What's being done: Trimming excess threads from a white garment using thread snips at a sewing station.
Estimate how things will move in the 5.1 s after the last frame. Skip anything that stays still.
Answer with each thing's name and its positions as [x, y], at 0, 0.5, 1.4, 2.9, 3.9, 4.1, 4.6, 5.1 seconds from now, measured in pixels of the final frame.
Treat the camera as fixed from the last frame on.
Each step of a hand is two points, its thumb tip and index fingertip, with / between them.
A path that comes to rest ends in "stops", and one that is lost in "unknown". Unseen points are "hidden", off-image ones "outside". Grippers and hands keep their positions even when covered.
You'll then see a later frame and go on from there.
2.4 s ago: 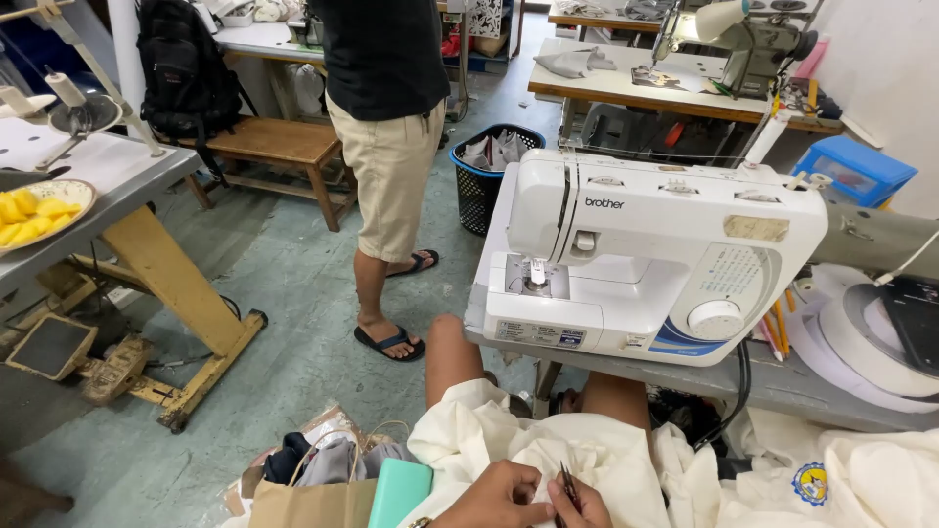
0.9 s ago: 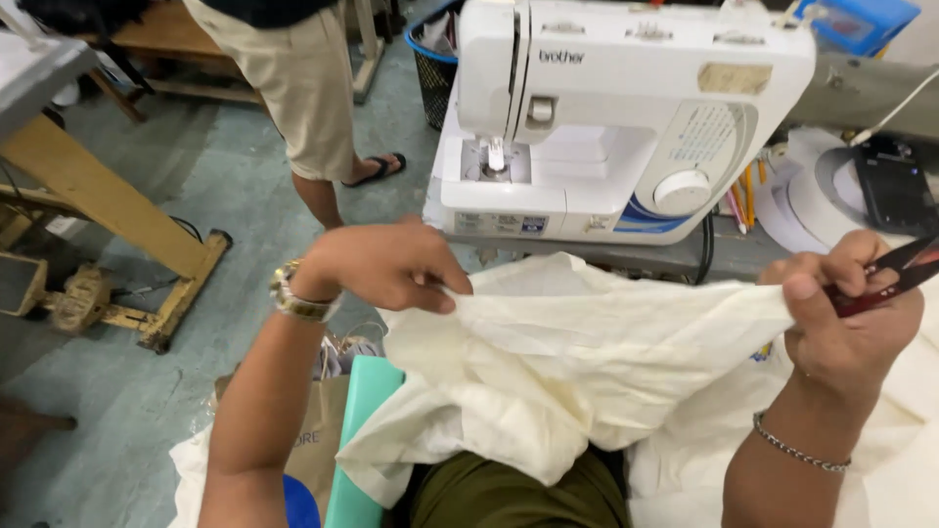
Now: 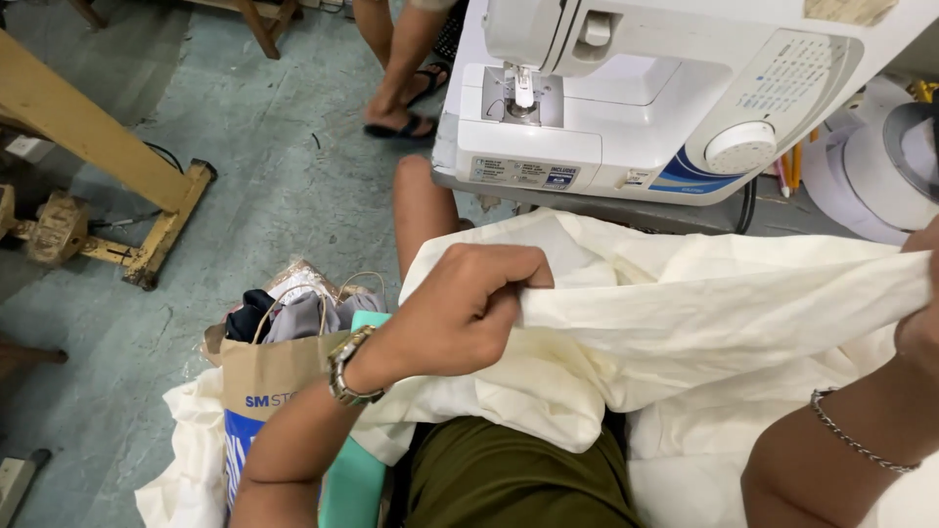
white garment: [587, 330] [549, 332] [525, 337] [526, 346] [533, 347] [532, 350] [533, 353] [538, 333]
red and black thread snips: hidden hidden [564, 310] [565, 350] [566, 335] [572, 335] stops
left hand: [496, 299]/[527, 306] [547, 309]/[563, 310] [534, 311]/[551, 302] [524, 306]/[553, 304] [536, 333]/[550, 300] [537, 333]/[552, 300] [540, 341]/[557, 305] [542, 347]/[565, 306]

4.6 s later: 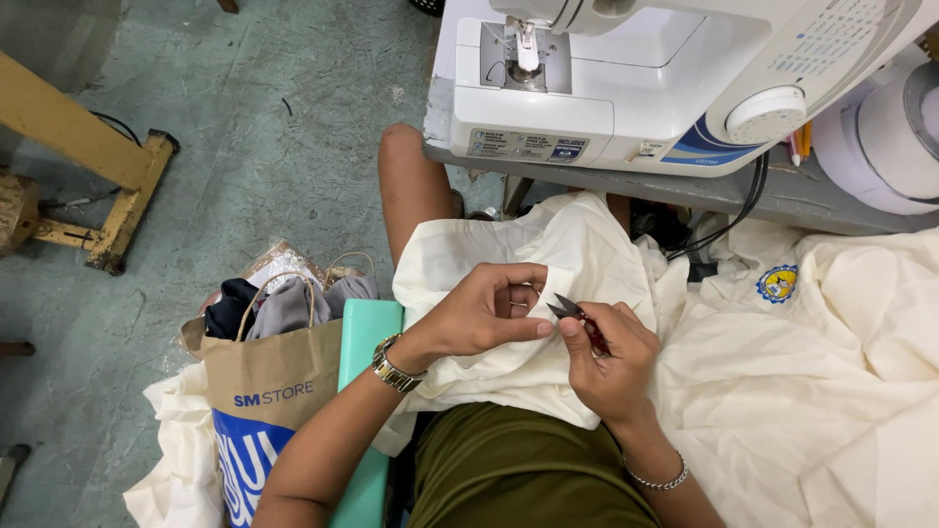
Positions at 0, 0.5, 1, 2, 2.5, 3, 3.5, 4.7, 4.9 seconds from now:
white garment: [536, 340] [542, 321] [541, 320] [540, 340] [540, 345] [542, 322] [545, 327] [537, 347] [537, 350]
red and black thread snips: [580, 320] [582, 315] [579, 327] [586, 300] [595, 304] [597, 305] [584, 311] stops
left hand: [543, 328]/[560, 289] [547, 336]/[570, 291] [551, 346]/[575, 281] [555, 322]/[558, 296] [552, 328]/[563, 270] [553, 339]/[572, 270] [555, 350]/[576, 279] [555, 323]/[543, 303] [555, 329]/[546, 308]
right hand: [569, 312]/[569, 319] [574, 308]/[567, 322] [558, 317]/[561, 332] [574, 291]/[573, 307] [584, 295]/[579, 314] [585, 296]/[580, 315] [569, 303]/[572, 325] [572, 298]/[572, 309] [575, 298]/[571, 314]

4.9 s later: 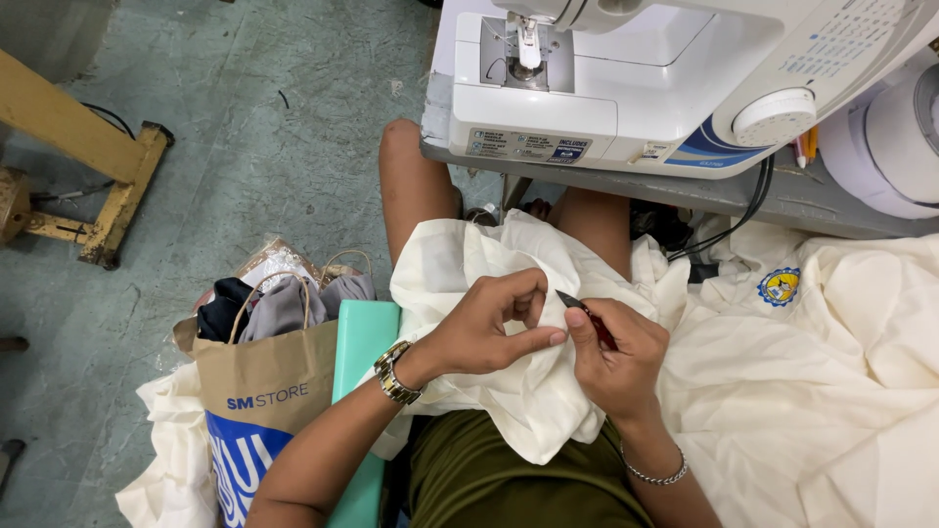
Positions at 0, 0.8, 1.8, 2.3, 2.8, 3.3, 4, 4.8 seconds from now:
white garment: [536, 355] [537, 333] [540, 334] [542, 339] [511, 345] [515, 345] [520, 350] [533, 346]
red and black thread snips: [587, 314] [600, 321] [600, 324] [600, 328] [554, 362] [573, 334] [599, 306] [607, 298]
left hand: [554, 334]/[546, 312] [544, 349]/[567, 316] [546, 354]/[567, 318] [551, 360]/[574, 320] [550, 304]/[547, 299] [529, 285]/[547, 267] [540, 307]/[566, 276] [528, 311]/[562, 276]
right hand: [575, 303]/[571, 319] [592, 312]/[582, 333] [592, 314]/[585, 336] [589, 314]/[581, 336] [533, 354]/[547, 358] [563, 338]/[557, 333] [584, 296]/[579, 305] [600, 289]/[588, 305]

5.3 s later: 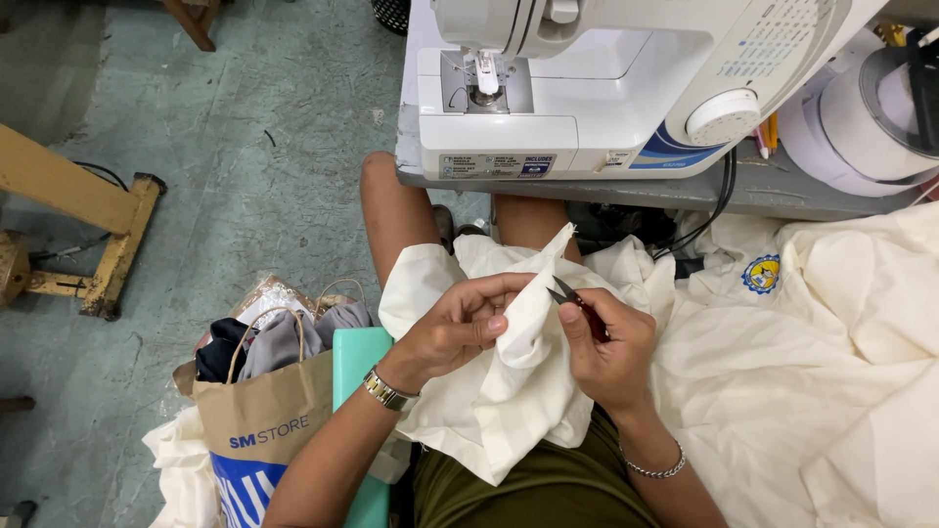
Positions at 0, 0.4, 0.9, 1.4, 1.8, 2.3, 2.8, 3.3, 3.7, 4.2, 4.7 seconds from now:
red and black thread snips: [580, 305] [584, 307] [578, 306] [588, 311] [609, 303] [541, 305] [594, 298] [593, 290] [591, 278] [578, 320] [586, 326]
left hand: [510, 323]/[546, 282] [508, 324]/[543, 284] [511, 330]/[543, 290] [507, 339]/[545, 300] [489, 334]/[537, 306] [510, 304]/[508, 318] [502, 318]/[482, 335] [507, 332]/[496, 318] [497, 343]/[554, 296] [495, 346]/[545, 256] [500, 351]/[560, 275]
right hand: [571, 296]/[563, 317] [575, 298]/[565, 318] [550, 297]/[556, 299] [565, 304]/[564, 288] [588, 291]/[588, 253] [516, 296]/[524, 312] [571, 280]/[572, 251] [572, 274]/[564, 283] [577, 263]/[570, 273] [569, 315]/[564, 320] [571, 325]/[579, 325]

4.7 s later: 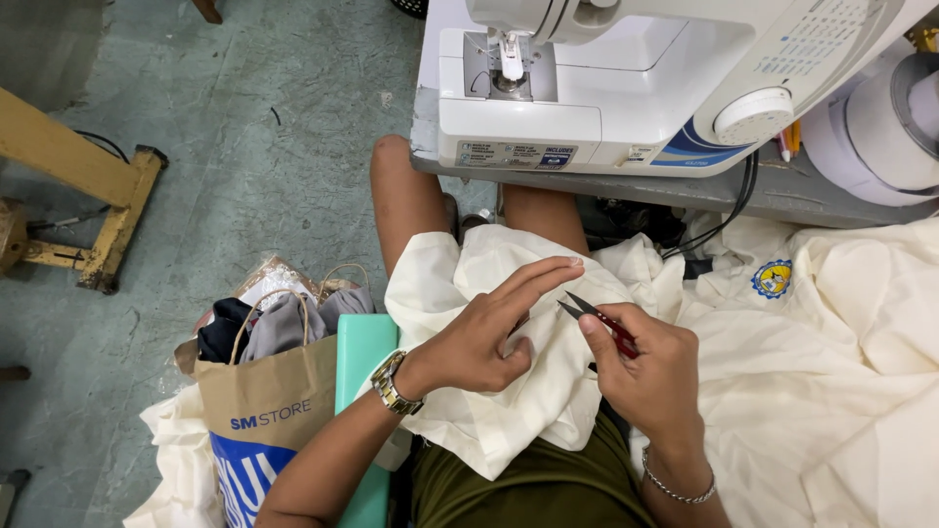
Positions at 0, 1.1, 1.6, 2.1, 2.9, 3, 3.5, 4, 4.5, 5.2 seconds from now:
white garment: [531, 359] [507, 346] [513, 348] [511, 348] [512, 349] [511, 350] [509, 348] [508, 350] [507, 352] [515, 356]
red and black thread snips: [600, 323] [598, 299] [613, 293] [583, 332] [577, 323] [579, 325] [580, 329] [570, 331] [580, 323] [583, 323]
left hand: [514, 343]/[580, 270] [452, 241]/[413, 171] [545, 303]/[550, 313] [529, 288]/[540, 301] [535, 294]/[546, 310] [536, 295]/[546, 310] [535, 295]/[540, 314] stops
right hand: [586, 320]/[593, 322] [579, 309]/[584, 333] [615, 306]/[584, 295] [568, 333]/[567, 317] [565, 318]/[561, 315] [568, 320]/[563, 318] [567, 323]/[561, 322] [558, 325]/[557, 328] [549, 321]/[562, 303] [564, 306]/[558, 307]

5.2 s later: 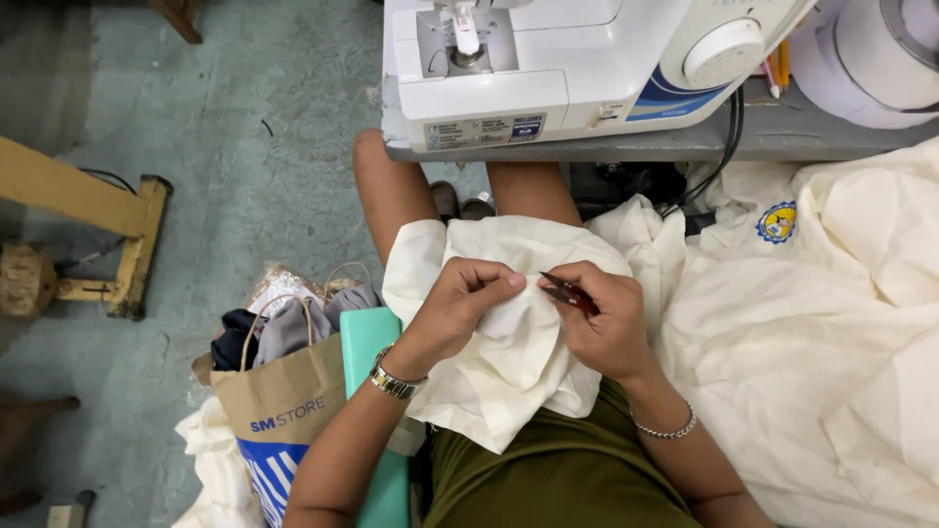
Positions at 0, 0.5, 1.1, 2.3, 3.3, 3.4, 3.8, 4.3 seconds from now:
red and black thread snips: [569, 293] [580, 301] [588, 303] [592, 292] [595, 286] [595, 286] [595, 285] [571, 296]
left hand: [522, 276]/[528, 297] [515, 275]/[515, 300] [517, 272]/[520, 296] [511, 271]/[521, 288] [520, 276]/[528, 286] [520, 276]/[528, 286] [518, 275]/[527, 284] [502, 241]/[508, 253]
right hand: [548, 279]/[542, 281] [563, 287]/[556, 290] [559, 306]/[556, 323] [572, 297]/[560, 307] [576, 294]/[562, 297] [577, 293]/[564, 296] [576, 294]/[564, 295] [541, 304]/[549, 319]

